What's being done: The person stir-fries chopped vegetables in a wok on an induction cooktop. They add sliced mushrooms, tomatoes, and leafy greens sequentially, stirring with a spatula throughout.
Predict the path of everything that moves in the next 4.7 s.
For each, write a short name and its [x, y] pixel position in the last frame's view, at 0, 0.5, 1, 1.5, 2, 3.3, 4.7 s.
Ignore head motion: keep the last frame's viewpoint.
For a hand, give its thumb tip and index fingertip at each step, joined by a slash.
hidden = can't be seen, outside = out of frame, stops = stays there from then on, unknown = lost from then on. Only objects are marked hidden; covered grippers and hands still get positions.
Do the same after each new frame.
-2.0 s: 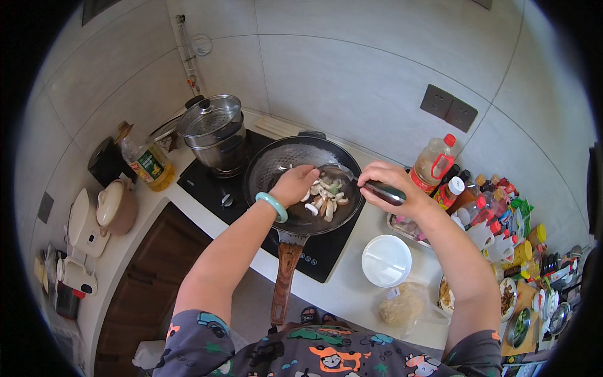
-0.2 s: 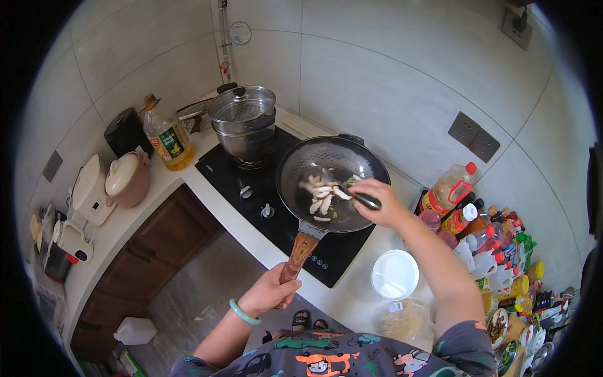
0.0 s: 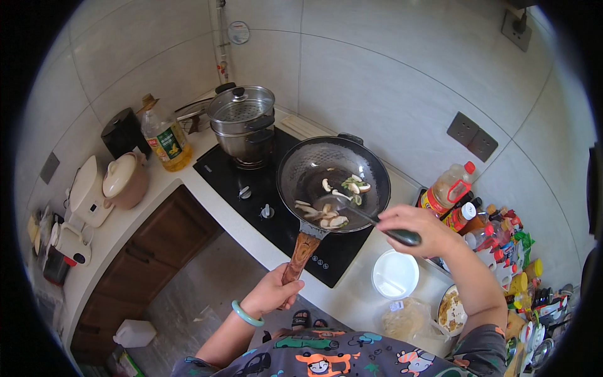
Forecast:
metal ladle spatula with dark handle: [367, 219] [374, 197] [372, 209] [344, 193] [370, 221] [349, 215] [346, 206]
right hand: [390, 241]/[380, 228] [382, 215]/[377, 202] [382, 217]/[378, 206] [358, 205]/[354, 193] [390, 245]/[379, 232] [373, 248]/[358, 234] [367, 232]/[360, 220]

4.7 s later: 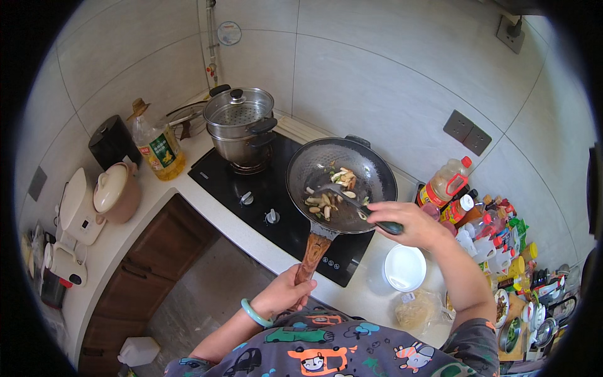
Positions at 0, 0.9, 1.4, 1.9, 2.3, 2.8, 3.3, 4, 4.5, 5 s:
metal ladle spatula with dark handle: [358, 206] [392, 216] [383, 172] [380, 214] [365, 201] [390, 198] [382, 181] [386, 209] [388, 174] [353, 195]
right hand: [380, 230]/[373, 219] [420, 236]/[412, 226] [389, 180]/[391, 171] [410, 235]/[400, 227] [394, 224]/[378, 218] [404, 214]/[394, 204] [395, 194]/[393, 183] [418, 231]/[410, 220] [397, 187]/[397, 178] [375, 209]/[370, 198]

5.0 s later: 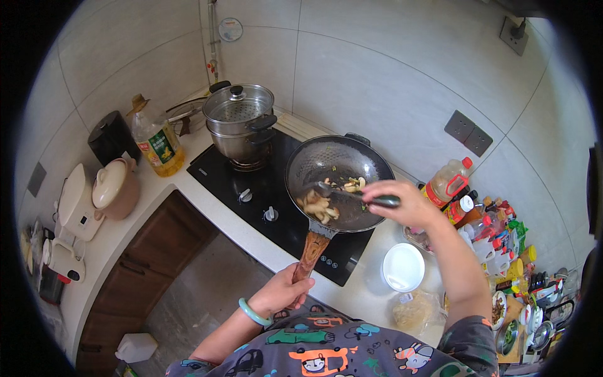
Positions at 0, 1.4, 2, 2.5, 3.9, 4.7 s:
black wok with wooden handle: [340, 184] [342, 184] [338, 184] [341, 184] [364, 172] [363, 179]
metal ladle spatula with dark handle: [351, 194] [385, 176] [363, 213] [371, 183] [420, 207] [431, 203]
left hand: [314, 281]/[309, 280] [313, 281]/[307, 280] [313, 281]/[307, 280] [312, 279]/[308, 279] [309, 266]/[299, 268] [318, 262]/[311, 264]
right hand: [372, 208]/[367, 197] [397, 191]/[396, 181] [388, 227]/[381, 218] [377, 197]/[375, 187] [441, 255]/[449, 245] [446, 255]/[455, 245]

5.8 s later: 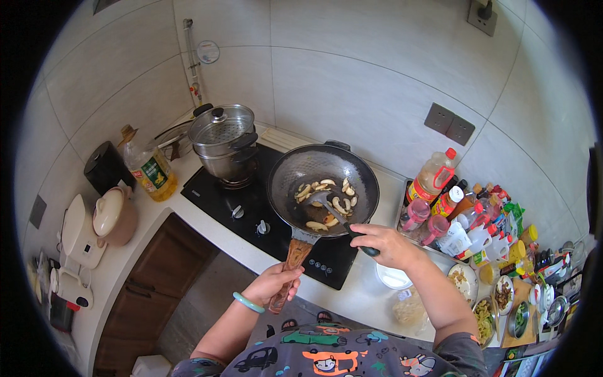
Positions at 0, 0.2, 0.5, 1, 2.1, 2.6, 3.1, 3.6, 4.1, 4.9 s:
metal ladle spatula with dark handle: [341, 220] [361, 211] [356, 209] [336, 210] [347, 221] stops
small white bowl with dark rim: hidden hidden hidden hidden [536, 294] [536, 294] [536, 294] [536, 294] [537, 294] [525, 327]
chopped tomatoes: hidden hidden hidden hidden [537, 294] [537, 294] [537, 294] [537, 294] [538, 294] [527, 327]
left hand: [300, 270]/[303, 271] [298, 269]/[302, 270] [294, 269]/[298, 269] [294, 268]/[299, 268] [280, 275]/[281, 268] [370, 292]/[369, 271] [484, 316]/[487, 306] [504, 329]/[506, 321] [510, 330]/[509, 322] [509, 338]/[496, 328]
right hand: [364, 249]/[357, 243] [371, 234]/[367, 225] [365, 232]/[362, 223] [347, 225]/[336, 214] [371, 266]/[370, 248] [484, 322]/[486, 315] [514, 337]/[506, 343] [525, 306]/[522, 308] [529, 302]/[527, 299] [514, 330]/[509, 315]

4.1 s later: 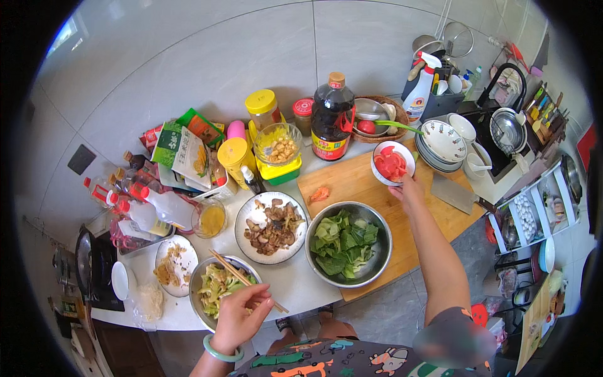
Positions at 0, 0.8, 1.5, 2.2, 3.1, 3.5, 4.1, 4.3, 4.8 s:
metal ladle spatula with dark handle: [95, 272] [95, 272] [95, 272] [88, 266] [83, 270] [83, 265] [80, 263] [84, 265] [81, 273]
small white bowl with dark rim: [392, 164] [185, 335] [106, 362] [83, 329] [77, 319] [79, 313] [77, 281] [74, 267] [73, 266]
chopped tomatoes: [390, 164] [179, 337] [104, 364] [80, 329] [74, 320] [74, 315] [68, 287] [67, 280] [68, 285]
left hand: [271, 304]/[267, 288] [198, 344]/[213, 314] [115, 376]/[121, 362] [87, 344]/[89, 335] [82, 332]/[84, 325] [82, 325]/[85, 319] [77, 288]/[75, 280] [77, 276]/[70, 265] [77, 274]/[70, 261]
right hand: [403, 175]/[401, 169] [239, 320]/[232, 287] [103, 315]/[98, 302] [93, 272]/[91, 261] [89, 273]/[87, 264] [89, 270]/[86, 262] [88, 276]/[86, 265] [94, 279]/[91, 268] [89, 284]/[86, 273]

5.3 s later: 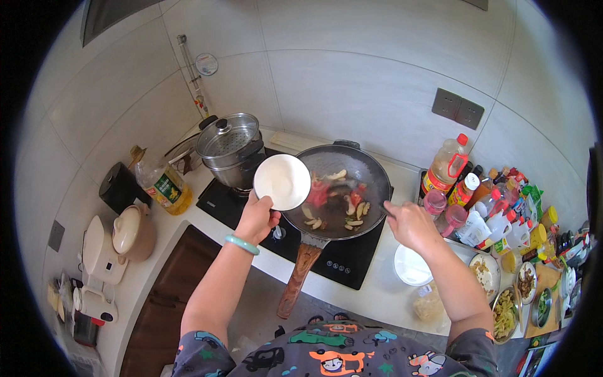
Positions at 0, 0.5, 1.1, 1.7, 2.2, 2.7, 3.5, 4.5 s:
metal ladle spatula with dark handle: [366, 200] [351, 202] [360, 181] [367, 219] [335, 197] [362, 221] [368, 242] hidden
small white bowl with dark rim: [282, 183] [251, 228] [249, 242] [247, 249] [245, 250] [273, 247] [398, 290] [502, 331]
left hand: [271, 202]/[269, 188] [242, 253]/[243, 248] [239, 267]/[244, 261] [233, 275]/[242, 262] [233, 274]/[242, 266] [255, 268]/[264, 263] [371, 301]/[377, 285] [498, 331]/[494, 323]
right hand: [391, 220]/[388, 207] [388, 220]/[380, 207] [386, 199]/[379, 187] [406, 226]/[398, 213] [359, 209]/[354, 195] [388, 249]/[384, 231] [424, 312]/[426, 285] [504, 348]/[507, 334]

